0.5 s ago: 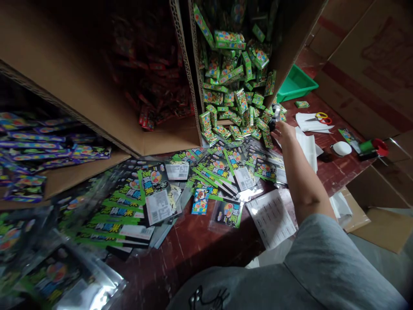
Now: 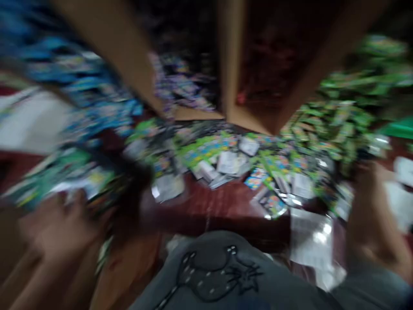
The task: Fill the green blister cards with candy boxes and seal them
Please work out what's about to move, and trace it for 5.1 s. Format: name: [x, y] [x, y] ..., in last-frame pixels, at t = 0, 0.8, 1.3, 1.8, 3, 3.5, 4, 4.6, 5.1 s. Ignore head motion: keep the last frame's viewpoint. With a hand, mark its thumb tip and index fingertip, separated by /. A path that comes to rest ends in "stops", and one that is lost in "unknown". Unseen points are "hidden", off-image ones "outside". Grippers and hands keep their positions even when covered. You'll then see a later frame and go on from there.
green printed candy display box: hidden [116, 169] [113, 168] [117, 167] hidden hidden [84, 303] stops

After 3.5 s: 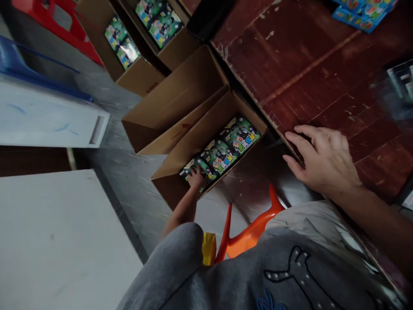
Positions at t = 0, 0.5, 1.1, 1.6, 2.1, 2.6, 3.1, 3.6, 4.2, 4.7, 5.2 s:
white folding display box blank: hidden hidden hidden hidden hidden outside [371, 224] [373, 243] [345, 216] [324, 208] [232, 165]
right hand: [290, 154]/[288, 131] [285, 149]/[282, 129] [298, 146]/[298, 119] unknown

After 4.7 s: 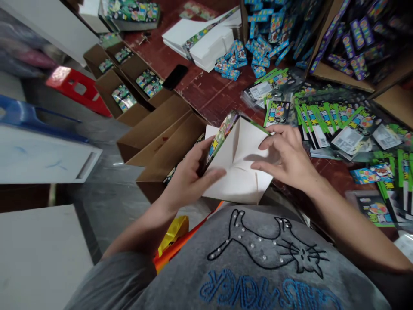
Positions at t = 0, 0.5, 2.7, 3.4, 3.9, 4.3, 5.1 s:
white folding display box blank: [237, 159] [179, 144] [192, 84] stops
green blister card: hidden [403, 185] [323, 154] [348, 168] [336, 179] [334, 166] [296, 165]
bunch of blue candy boxes: hidden hidden hidden [282, 56] [299, 118] stops
left hand: [223, 176]/[217, 140] [185, 165]/[172, 124] unknown
right hand: [247, 166]/[258, 151] [250, 144]/[264, 102] [345, 131]/[360, 126] [408, 138]/[400, 152] [401, 159]/[386, 169] [376, 160]/[363, 165] [312, 176]/[308, 177]

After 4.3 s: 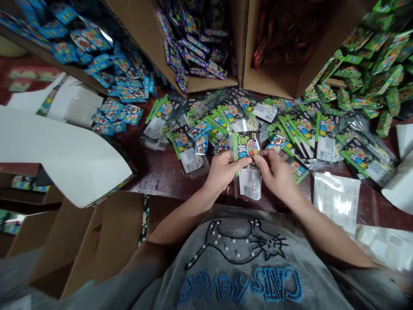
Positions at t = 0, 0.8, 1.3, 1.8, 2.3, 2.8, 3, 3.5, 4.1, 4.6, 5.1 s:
green blister card: [248, 164] [228, 176] [200, 184] [198, 165] stops
blue candy box: [222, 146] [222, 146] [222, 146] [234, 163] [243, 177] stops
purple candy box: hidden hidden hidden hidden [213, 70] [239, 158] [221, 168] [261, 171] [256, 157] [259, 169] [259, 169]
red candy box: hidden hidden hidden hidden [259, 56] [271, 164] [270, 168] [279, 171] [277, 168] stops
left hand: [252, 158]/[248, 152] [222, 177]/[220, 175] [194, 189]/[190, 187] [211, 96]/[212, 85] [217, 82]/[210, 57] [234, 169]/[237, 139] [219, 178]/[224, 152] [259, 180]/[264, 157] [256, 151]/[253, 139] [243, 178]/[244, 159] [228, 195]/[241, 174]
right hand: [260, 152]/[261, 153] [239, 182]/[242, 180] [217, 163]/[219, 137] unknown

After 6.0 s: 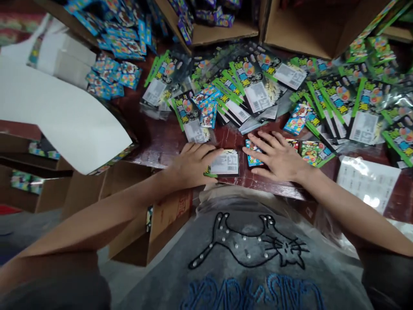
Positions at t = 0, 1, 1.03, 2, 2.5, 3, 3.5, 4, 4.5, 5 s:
green blister card: [218, 162] [234, 162] [234, 162] [244, 161] [245, 159] [252, 161] [259, 160] [261, 158] [276, 157] [298, 170]
blue candy box: [254, 154] [257, 162] [257, 162] hidden hidden hidden hidden hidden hidden hidden
purple candy box: [273, 148] [273, 148] [273, 148] [269, 165] [268, 162] hidden hidden hidden hidden hidden
red candy box: [292, 146] [292, 146] [292, 146] [292, 146] [292, 146] [277, 164] [279, 166] [280, 159] hidden hidden
left hand: [215, 177]/[223, 151] [232, 178]/[238, 150] [232, 178]/[238, 150] [236, 177]/[244, 149] [237, 174]/[246, 148] [243, 177]/[253, 149] [247, 176]/[259, 149] [248, 174]/[258, 144] [265, 176]/[269, 140] [286, 158]/[282, 135]
right hand: [254, 171]/[244, 149] [261, 194]/[261, 147] [264, 193]/[264, 146] [267, 181]/[270, 146] [279, 186]/[288, 140] [277, 177]/[273, 152] [273, 185]/[280, 146] [295, 166]/[301, 133] [292, 179]/[300, 136] [308, 156]/[308, 142]

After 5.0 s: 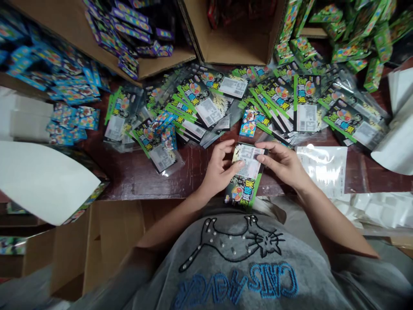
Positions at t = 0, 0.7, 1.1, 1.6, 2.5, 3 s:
green blister card: [245, 177] [250, 174] [255, 177] [263, 175] [275, 185] [280, 181]
left hand: [243, 164]/[235, 143] [250, 150]/[249, 148] [258, 149]/[256, 151] [269, 162]/[262, 158] [300, 164]/[297, 162] [294, 162]/[293, 159]
right hand: [257, 159]/[257, 145] [264, 158]/[262, 150] [270, 155]/[269, 154] [281, 169]/[279, 164] [310, 149]/[305, 152] [301, 165]/[299, 138]

